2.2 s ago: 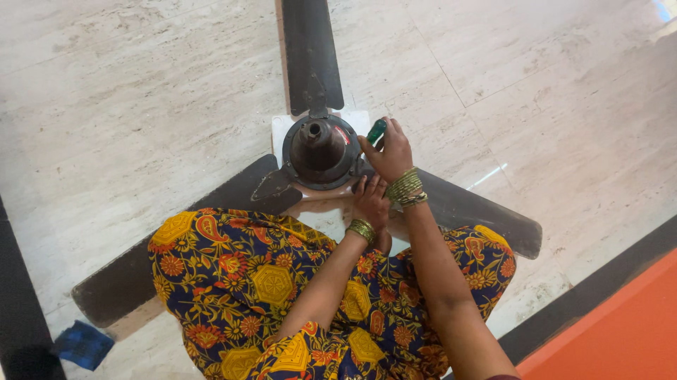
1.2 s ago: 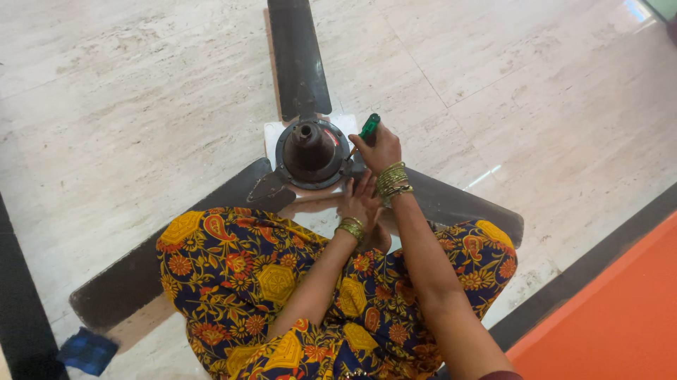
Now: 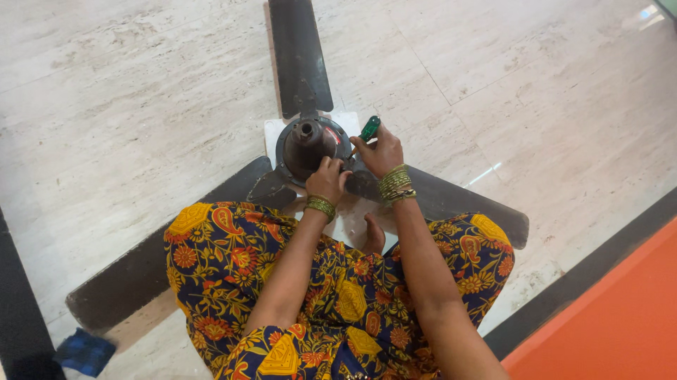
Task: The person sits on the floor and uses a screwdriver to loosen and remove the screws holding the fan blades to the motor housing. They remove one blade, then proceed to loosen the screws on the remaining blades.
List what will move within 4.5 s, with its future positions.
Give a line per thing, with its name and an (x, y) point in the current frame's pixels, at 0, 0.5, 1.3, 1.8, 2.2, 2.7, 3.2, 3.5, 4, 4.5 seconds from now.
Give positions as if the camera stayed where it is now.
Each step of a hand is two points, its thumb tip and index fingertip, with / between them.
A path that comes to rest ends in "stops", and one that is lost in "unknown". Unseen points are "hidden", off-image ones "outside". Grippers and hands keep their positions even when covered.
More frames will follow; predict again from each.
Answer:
left hand: (349, 172)/(342, 167) (343, 171)/(343, 166) (290, 152)/(288, 141) (286, 153)/(284, 142) (287, 154)/(285, 142) (287, 155)/(285, 143) (290, 158)/(286, 145) stops
right hand: (350, 139)/(367, 136) (348, 138)/(364, 135) (360, 146)/(365, 136) (367, 148)/(363, 135) (374, 139)/(371, 130) (369, 146)/(366, 135) (350, 138)/(359, 125) (353, 146)/(355, 139) (364, 152)/(364, 141) (363, 155)/(361, 143)

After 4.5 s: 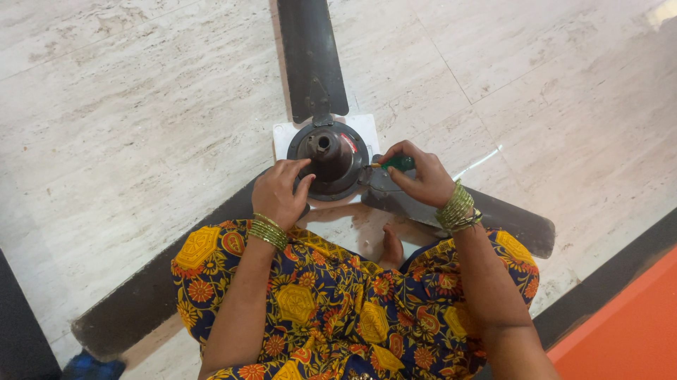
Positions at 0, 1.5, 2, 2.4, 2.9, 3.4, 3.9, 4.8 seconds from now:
green-handled screwdriver: (387, 164) (386, 155) (388, 147) (393, 149) (387, 148) (394, 150) (386, 169) (385, 182)
right hand: (389, 170)/(387, 158) (388, 159)/(382, 146) (378, 140)/(399, 139) (396, 147)/(393, 138) (383, 151)/(388, 144) (388, 147)/(393, 141) (386, 175)/(388, 161) (391, 192)/(383, 180)

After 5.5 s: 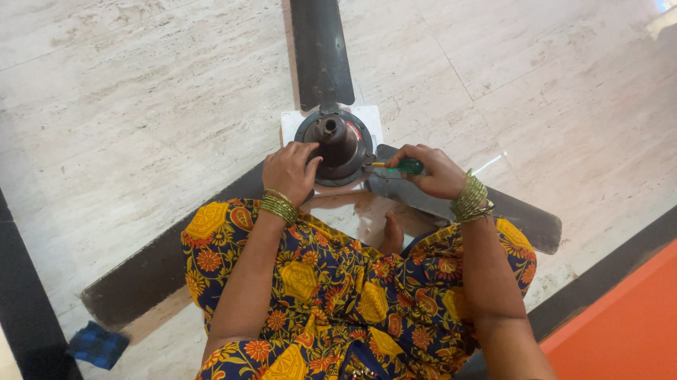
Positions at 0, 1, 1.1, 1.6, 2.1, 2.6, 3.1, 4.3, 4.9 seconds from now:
green-handled screwdriver: (394, 165) (380, 158) (380, 152) (369, 146) (373, 144) (371, 146) stops
left hand: (320, 158)/(317, 145) (322, 160)/(318, 147) (322, 161)/(320, 148) (366, 160)/(368, 147) (372, 161)/(370, 135) (367, 158)/(371, 136) (369, 157)/(372, 138) stops
right hand: (404, 177)/(394, 165) (380, 166)/(379, 153) (372, 158)/(377, 145) (359, 149)/(369, 138) (368, 140)/(379, 128) (368, 144)/(377, 131) (363, 148)/(372, 131) (367, 149)/(374, 127) (360, 144)/(371, 132)

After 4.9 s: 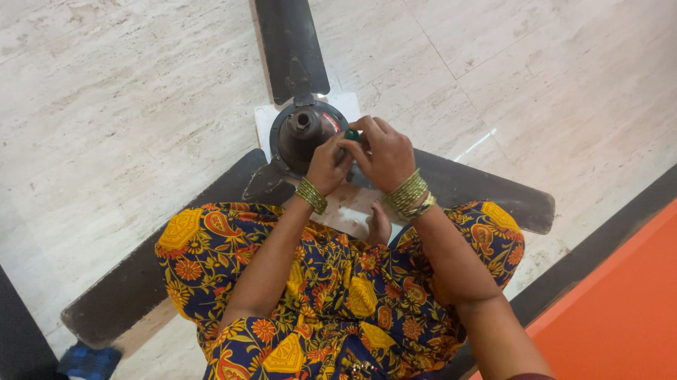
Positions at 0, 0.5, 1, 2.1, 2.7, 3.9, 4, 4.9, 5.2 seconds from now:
green-handled screwdriver: (350, 139) (345, 140) (342, 140) (352, 169) (362, 158) (366, 147) stops
left hand: (355, 153)/(355, 136) (353, 151)/(351, 136) (349, 155)/(350, 145) (274, 177)/(264, 159) (274, 183)/(266, 164) stops
right hand: (342, 141)/(352, 127) (344, 141)/(340, 124) (341, 145)/(339, 128) (346, 175)/(346, 163) (359, 164)/(360, 152) (361, 152)/(365, 139) stops

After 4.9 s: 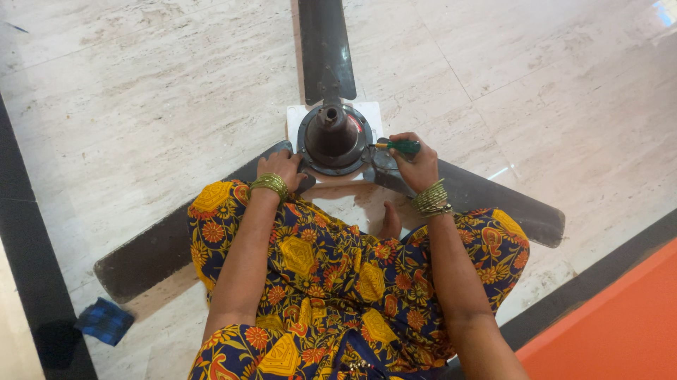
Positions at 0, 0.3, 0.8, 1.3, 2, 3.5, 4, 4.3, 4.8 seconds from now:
right hand: (390, 150)/(394, 139) (390, 151)/(393, 140) (386, 144)/(392, 137) (386, 138)/(389, 129) (388, 136)/(399, 115) (393, 132)/(406, 125) (392, 132)/(405, 124) (391, 134)/(399, 123) (389, 128)/(406, 114)

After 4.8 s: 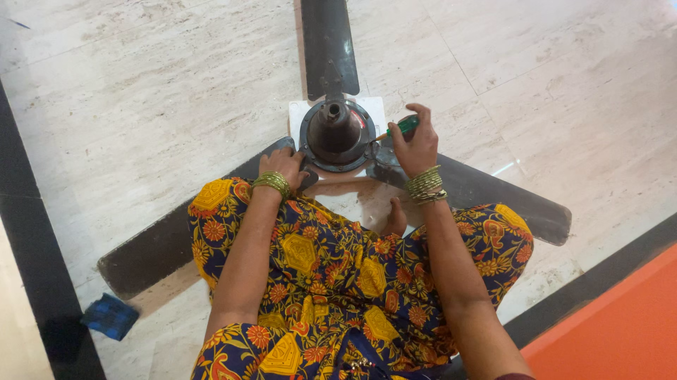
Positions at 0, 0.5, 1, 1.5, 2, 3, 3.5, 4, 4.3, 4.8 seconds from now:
green-handled screwdriver: (395, 130) (389, 123) (391, 115) stops
right hand: (392, 124)/(409, 109) (400, 103)/(398, 91) (405, 101)/(403, 94) (399, 103)/(400, 93) (402, 104)/(400, 94) (394, 107)/(397, 95) (399, 105)/(392, 95) (403, 105)/(394, 93) (398, 107)/(394, 97) (405, 104)/(396, 85)

